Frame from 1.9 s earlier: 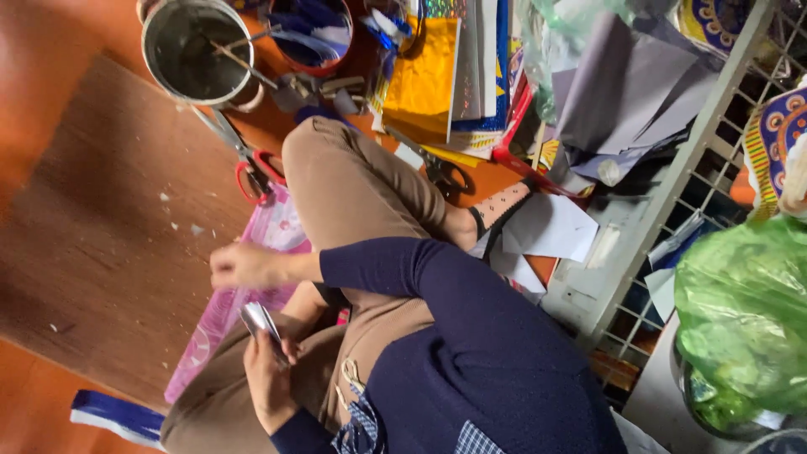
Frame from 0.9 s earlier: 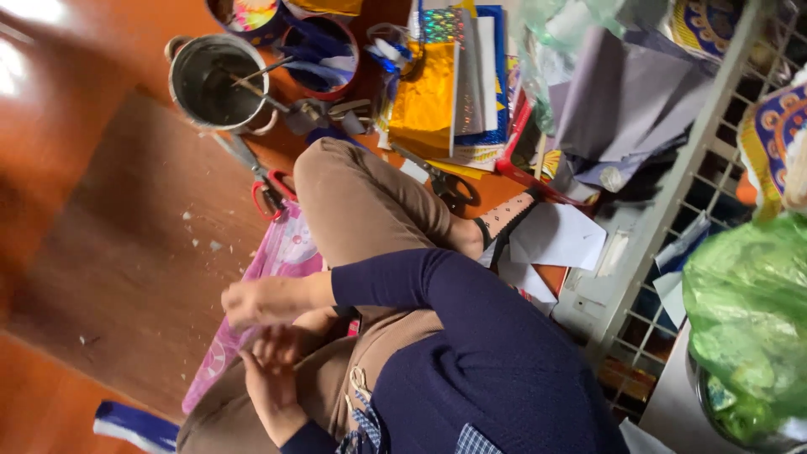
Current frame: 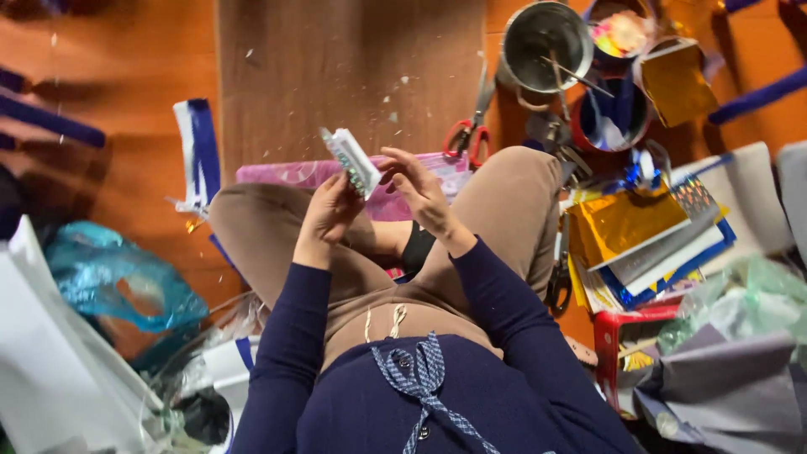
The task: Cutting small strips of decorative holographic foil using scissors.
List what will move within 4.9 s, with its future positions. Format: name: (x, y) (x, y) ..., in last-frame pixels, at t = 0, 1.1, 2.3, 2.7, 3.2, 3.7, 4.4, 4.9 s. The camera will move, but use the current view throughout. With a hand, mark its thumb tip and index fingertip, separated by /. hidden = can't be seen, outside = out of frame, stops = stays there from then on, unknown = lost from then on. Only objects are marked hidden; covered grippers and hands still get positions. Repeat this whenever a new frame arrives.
folded silver holographic foil: (353, 161) (350, 170) (344, 178) (339, 196) (358, 173) (361, 181) (364, 175) (339, 193)
left hand: (347, 170)/(348, 175) (316, 165)/(312, 145) (323, 187)/(304, 158) (326, 189)/(308, 167) (340, 176)/(321, 161) (366, 192)/(360, 185) (329, 180)/(336, 179) (324, 177)/(344, 174)
right hand: (394, 175)/(383, 148) (380, 184)/(378, 176) (368, 202)/(368, 170) (365, 213)/(343, 200) (376, 182)/(374, 182) (375, 193)/(378, 186) (385, 189)/(391, 184) (369, 201)/(374, 200)

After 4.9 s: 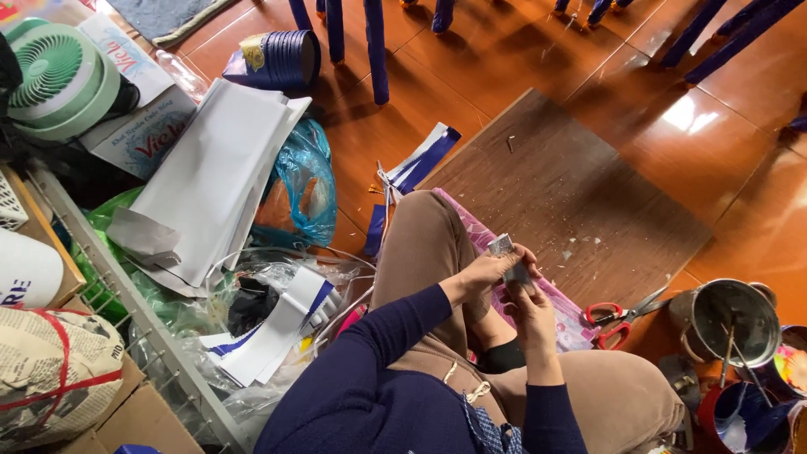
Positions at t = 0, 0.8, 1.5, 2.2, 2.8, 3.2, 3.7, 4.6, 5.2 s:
folded silver holographic foil: (509, 261) (507, 270) (511, 264) (503, 261) (505, 267) (515, 262) (514, 278) (515, 263) (513, 264)
red-handled scissors: (628, 315) (628, 315) (628, 315) (623, 318) (530, 269) (535, 272) (536, 270) (539, 255) (530, 255)
left hand: (524, 245)/(534, 256) (515, 285)/(506, 284) (514, 280)/(503, 279) (505, 280)/(500, 273) (507, 293)/(499, 286) (509, 302)/(502, 295) (522, 265)/(518, 266) (521, 254)/(510, 255) (510, 236)/(508, 234)
right hand: (515, 286)/(518, 289) (512, 291)/(514, 294) (572, 306)/(579, 303) (595, 323)/(615, 318) (514, 290)/(539, 271) (519, 286)/(544, 271) (525, 289)/(539, 272) (519, 274)/(538, 251) (512, 275)/(529, 252)

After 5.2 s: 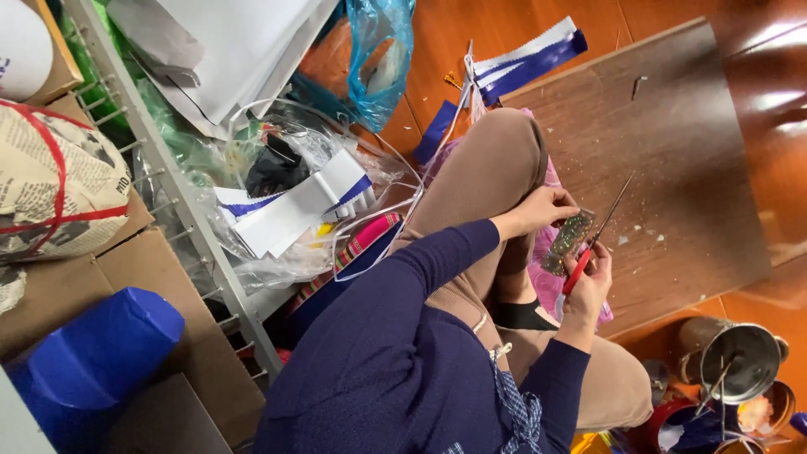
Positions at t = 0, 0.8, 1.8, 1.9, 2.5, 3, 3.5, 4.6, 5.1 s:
folded silver holographic foil: (569, 241) (583, 253) (585, 257) (585, 260) (585, 264) (585, 264) (616, 262) (585, 249) (570, 242)
red-handled scissors: (593, 241) (605, 258) (607, 261) (608, 264) (607, 265) (608, 267) (644, 276) (617, 256) (585, 250)
small grey-white paper sheet: (158, 35) (158, 35) (184, 36) (189, 36) (201, 39) (198, 46) (585, 25) (557, 246) (576, 263)
left hand: (579, 211)/(577, 207) (274, 31)/(260, 29) (246, 73)/(239, 71) (243, 75)/(235, 68) (253, 83)/(240, 87) (224, 53)/(201, 41) (587, 92)/(593, 76) (553, 235)/(579, 238) (563, 215)/(572, 210)
right hand: (565, 253)/(595, 238) (584, 270)/(610, 254) (584, 274)/(609, 259) (586, 276)/(610, 263) (584, 280)/(608, 267) (587, 278)/(610, 267) (609, 278)/(643, 272) (584, 263)/(616, 260) (567, 253)/(593, 242)

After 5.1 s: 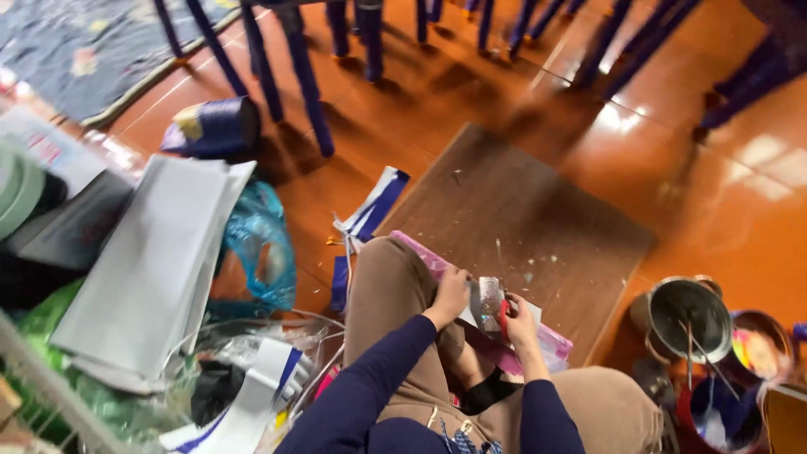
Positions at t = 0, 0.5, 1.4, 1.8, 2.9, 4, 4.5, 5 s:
folded silver holographic foil: (489, 304) (485, 283) (499, 249) (503, 253) (507, 272) (512, 246) (521, 257) (512, 259)
red-handled scissors: (503, 303) (509, 285) (504, 306) (503, 308) (528, 300) (505, 313) (507, 310) (498, 310)
left hand: (467, 288)/(470, 280) (487, 304)/(480, 302) (506, 274)/(497, 271) (512, 274)/(501, 273) (524, 282)/(515, 283) (514, 272)/(502, 256) (513, 279)/(502, 257) (497, 279)/(497, 259)
right hand: (494, 313)/(507, 291) (495, 300)/(509, 277) (484, 320)/(492, 310) (490, 330)/(493, 317) (492, 328)/(497, 312) (489, 329)/(490, 314) (487, 326)/(489, 310) (485, 332)/(483, 319)

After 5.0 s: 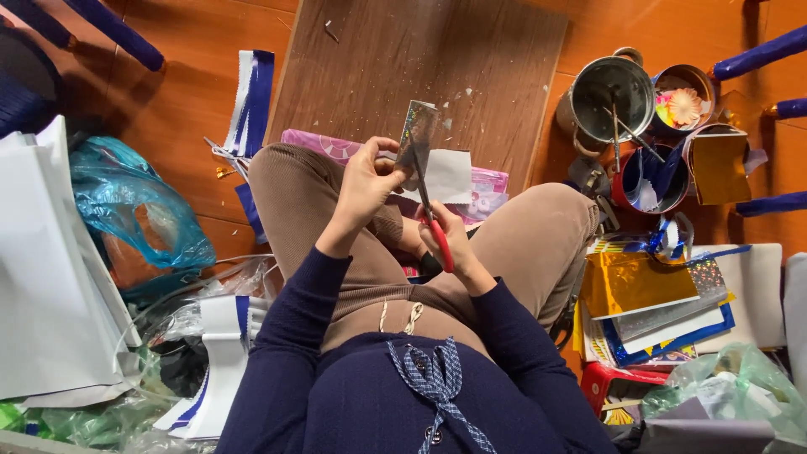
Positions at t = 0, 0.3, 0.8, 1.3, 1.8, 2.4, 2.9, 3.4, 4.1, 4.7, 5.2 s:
folded silver holographic foil: (415, 141) (407, 144) (415, 159) (422, 171) (410, 165) (416, 179) (432, 189) (412, 198) (457, 193) (453, 197) (450, 189)
red-handled scissors: (425, 199) (421, 203) (424, 204) (431, 196) (416, 205) (422, 210) (436, 192) (440, 207) (450, 218) (482, 187) (474, 182)
tapered holographic foil piece: hidden hidden hidden hidden hidden hidden hidden hidden (433, 184) (396, 143) (396, 143)
left hand: (407, 172)/(399, 148) (404, 155)/(401, 157) (420, 164)/(417, 177) (415, 157)/(405, 171) (401, 140)/(409, 157) (408, 160)/(408, 174) (430, 171)/(426, 171) (423, 180)/(422, 176) (432, 178)/(431, 172) (442, 178)/(442, 176) (449, 183)/(443, 180)
right hand: (421, 228)/(413, 215) (420, 230)/(413, 219) (415, 230)/(412, 216) (416, 217)/(407, 217) (412, 245)/(404, 233) (416, 235)/(411, 224) (426, 233)/(425, 214) (436, 232)/(435, 219) (447, 233)/(448, 225) (471, 195)/(472, 191) (461, 191)/(460, 182)

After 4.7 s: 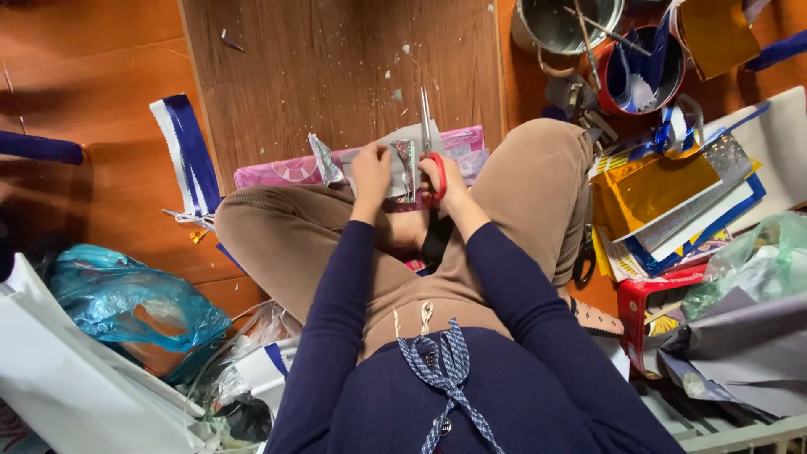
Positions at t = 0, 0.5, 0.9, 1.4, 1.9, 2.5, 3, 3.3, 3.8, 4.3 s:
folded silver holographic foil: (403, 170) (397, 164) (397, 168) (371, 192) (380, 170) (380, 161) (332, 143) (339, 156) (338, 156) (334, 163)
red-handled scissors: (429, 149) (418, 147) (412, 147) (406, 130) (399, 135) (402, 129) (366, 181) (362, 169) stops
left hand: (387, 153)/(386, 150) (398, 153)/(390, 152) (398, 153)/(394, 151) (379, 173)/(382, 162) (386, 185)/(377, 153) (379, 174)/(372, 153) (330, 148)/(322, 134) (341, 151)/(332, 134) (340, 153)/(334, 137) (335, 161)/(331, 147)
right hand: (420, 162)/(420, 156) (406, 164)/(405, 152) (402, 166)/(400, 153) (389, 167)/(393, 141) (387, 169)/(392, 146) (385, 163)/(389, 140) (361, 197)/(357, 188) (357, 185)/(351, 177) (357, 193)/(351, 189) (364, 201)/(355, 193)

